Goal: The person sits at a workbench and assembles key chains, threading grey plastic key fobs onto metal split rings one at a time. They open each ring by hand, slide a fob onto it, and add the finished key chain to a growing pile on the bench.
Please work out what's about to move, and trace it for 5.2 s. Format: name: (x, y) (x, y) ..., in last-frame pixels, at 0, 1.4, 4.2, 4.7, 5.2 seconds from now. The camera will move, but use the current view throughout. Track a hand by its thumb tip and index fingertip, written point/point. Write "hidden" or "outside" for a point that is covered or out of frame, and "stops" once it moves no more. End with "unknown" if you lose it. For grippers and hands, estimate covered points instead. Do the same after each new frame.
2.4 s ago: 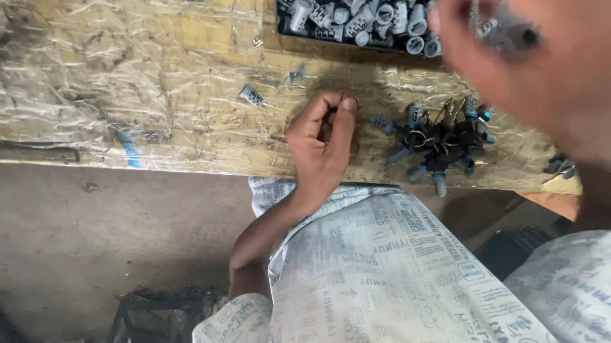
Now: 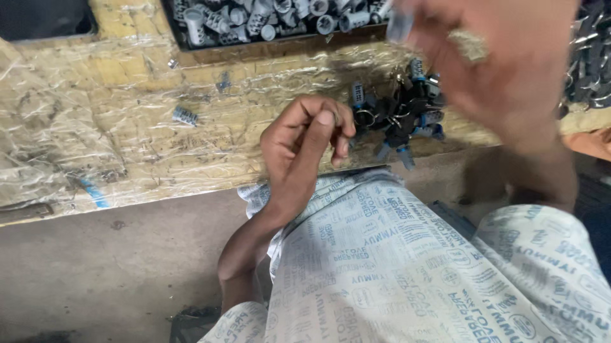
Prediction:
grey slotted cylindrical fob: hidden (365, 151) (339, 142) (314, 148) (364, 160)
left hand: (326, 115)/(339, 119) (348, 142)/(346, 153) (336, 143)/(328, 133) (310, 146)/(304, 138) (358, 159)/(358, 149)

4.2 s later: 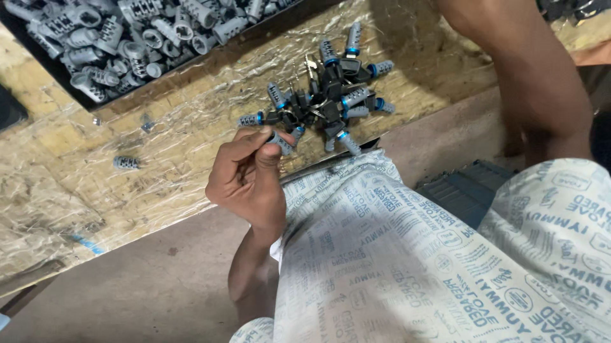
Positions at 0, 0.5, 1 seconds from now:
grey slotted cylindrical fob: (281, 143) (263, 154) (311, 154)
left hand: (276, 145)/(268, 137) (257, 154)/(252, 147) (308, 154)/(301, 145)

